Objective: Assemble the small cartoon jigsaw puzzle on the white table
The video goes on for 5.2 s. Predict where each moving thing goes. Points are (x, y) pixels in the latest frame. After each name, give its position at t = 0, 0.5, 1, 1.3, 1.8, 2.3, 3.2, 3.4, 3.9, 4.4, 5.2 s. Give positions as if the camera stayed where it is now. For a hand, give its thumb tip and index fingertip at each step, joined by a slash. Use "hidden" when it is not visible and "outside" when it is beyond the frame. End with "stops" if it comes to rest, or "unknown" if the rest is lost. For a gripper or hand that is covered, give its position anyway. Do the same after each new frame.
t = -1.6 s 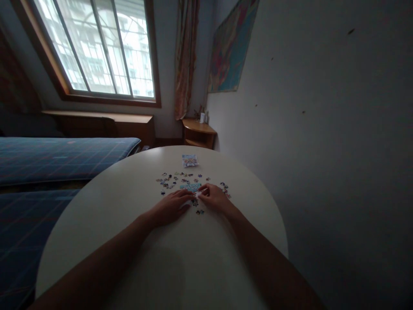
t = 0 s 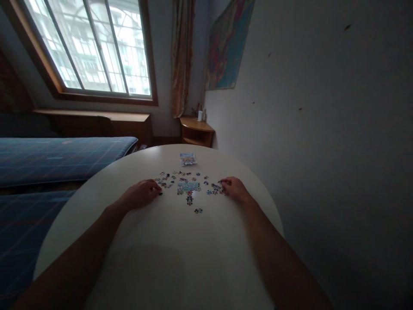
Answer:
left hand: (159, 192)/(160, 192) (159, 194)/(160, 194) (160, 194)/(162, 193) (161, 193)/(163, 192) (161, 194)/(163, 192) (161, 193)/(165, 191) (157, 192)/(165, 189) (157, 192)/(165, 189) (161, 192)/(165, 190) (155, 187)/(158, 185) (152, 187)/(152, 185)
right hand: (223, 184)/(220, 182) (222, 185)/(219, 183) (223, 184)/(221, 182) (227, 185)/(225, 183) (229, 189)/(228, 189) (219, 185)/(218, 184) (206, 198)/(209, 198) (205, 198)/(210, 199) (205, 198)/(210, 199) (206, 195)/(208, 196) (206, 195)/(207, 195)

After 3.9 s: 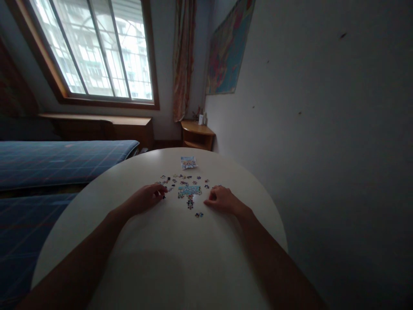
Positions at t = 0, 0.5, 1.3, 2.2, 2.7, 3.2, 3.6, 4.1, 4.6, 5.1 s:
dark blue puzzle piece: (163, 197) (163, 197) (163, 197) (168, 202) (171, 203) stops
left hand: (161, 196)/(166, 194) (155, 190)/(159, 189) (153, 191)/(153, 189) (166, 199)/(158, 182) (166, 195)/(160, 183) (164, 194)/(163, 186) (166, 199)/(162, 185) (166, 200)/(162, 185) (167, 200)/(162, 184) (178, 197)/(182, 182)
right hand: (206, 202)/(211, 203) (206, 199)/(209, 200) (207, 199)/(208, 199) (207, 199)/(208, 199) (210, 195)/(210, 195) (216, 189)/(213, 187) (215, 189)/(212, 185) (205, 189)/(203, 184) (211, 188)/(208, 187) (211, 187)/(207, 186)

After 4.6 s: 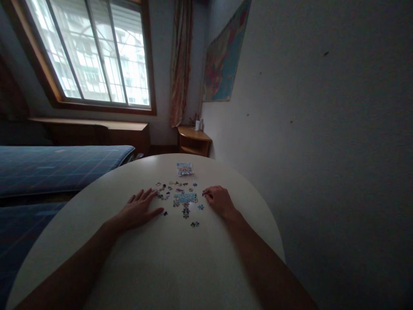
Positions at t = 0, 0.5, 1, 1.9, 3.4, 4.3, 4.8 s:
left hand: (161, 209)/(157, 192) (173, 205)/(178, 189) (165, 202)/(168, 195) (162, 201)/(166, 197) (164, 202)/(169, 193) (175, 209)/(177, 209) (180, 219)/(183, 216)
right hand: (207, 195)/(204, 194) (207, 194)/(203, 194) (210, 194)/(205, 194) (190, 213)/(187, 202) (190, 214)/(187, 203) (193, 210)/(191, 200) (194, 210)/(191, 200)

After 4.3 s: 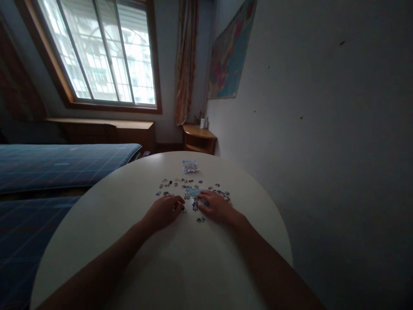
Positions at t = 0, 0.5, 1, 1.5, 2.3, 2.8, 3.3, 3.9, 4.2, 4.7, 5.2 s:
dark blue puzzle piece: (175, 209) (175, 209) (175, 209) (175, 209) (175, 209) (175, 209) (175, 209) (175, 209) (178, 213) (188, 217) (189, 218)
left hand: (181, 205)/(183, 205) (186, 214)/(189, 212) (182, 216)/(188, 209) (183, 216)/(189, 211) (176, 210)/(180, 206) (169, 210)/(174, 204) (169, 209)/(171, 204) (174, 208)/(173, 207) (178, 212)/(179, 214) (187, 216)/(189, 218) (189, 217)/(191, 219)
right hand: (199, 206)/(197, 197) (199, 207)/(196, 197) (206, 204)/(203, 198) (205, 205)/(202, 199) (199, 218)/(198, 218) (208, 216)/(208, 215) (210, 207)/(209, 206) (210, 208)/(208, 206) (208, 213)/(207, 212) (220, 193)/(219, 194) (229, 190)/(228, 190)

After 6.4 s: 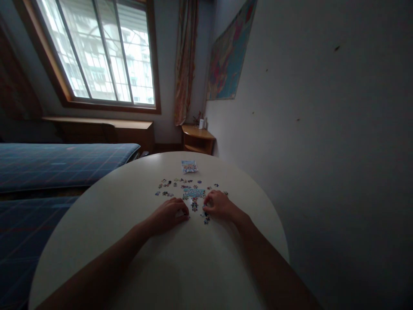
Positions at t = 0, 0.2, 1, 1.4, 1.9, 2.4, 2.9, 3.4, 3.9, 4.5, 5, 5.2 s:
light blue puzzle piece: (205, 205) (204, 205) (193, 214) (193, 215) (192, 217) stops
dark patterned puzzle piece: (206, 214) (206, 214) (206, 214) (206, 214) (206, 214) (206, 214) (206, 214) (203, 217) stops
left hand: (188, 217)/(187, 217) (187, 217)/(187, 216) (187, 215)/(187, 215) (187, 213)/(188, 213) (187, 214)/(189, 215) (188, 214)/(189, 217) (189, 216)/(191, 215) (189, 219)/(190, 222) (189, 220)/(192, 223) (190, 222)/(192, 223) (177, 202)/(179, 204) (155, 189)/(155, 189)
right hand: (205, 209)/(205, 205) (205, 209)/(204, 205) (196, 213)/(194, 213) (197, 215)/(196, 214) (196, 220)/(195, 216) (196, 220)/(195, 217) (207, 211)/(207, 208) (205, 219)/(203, 216) (202, 219)/(199, 217) (201, 219)/(200, 219) (203, 207)/(201, 205) (215, 193)/(214, 192)

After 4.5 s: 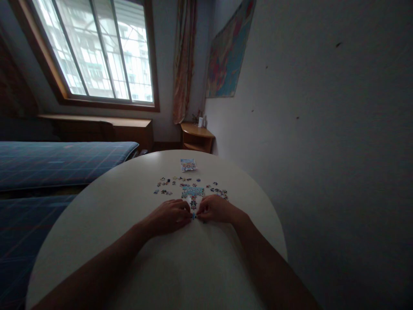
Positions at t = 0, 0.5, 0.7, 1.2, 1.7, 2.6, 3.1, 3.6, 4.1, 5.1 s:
left hand: (189, 220)/(191, 221) (176, 201)/(178, 202) (153, 188)/(154, 188) (156, 190)/(157, 184) (157, 191)/(158, 184) (157, 192)/(159, 186) (156, 193)/(159, 186) (155, 193)/(159, 186) (156, 192)/(160, 186) (189, 202)/(190, 198)
right hand: (200, 217)/(199, 217) (202, 205)/(200, 203) (214, 191)/(213, 190) (223, 190)/(220, 185) (224, 189)/(221, 187) (228, 189)/(225, 188) (226, 190)/(224, 189) (227, 188)/(226, 187) (219, 194)/(219, 192) (204, 193)/(204, 192)

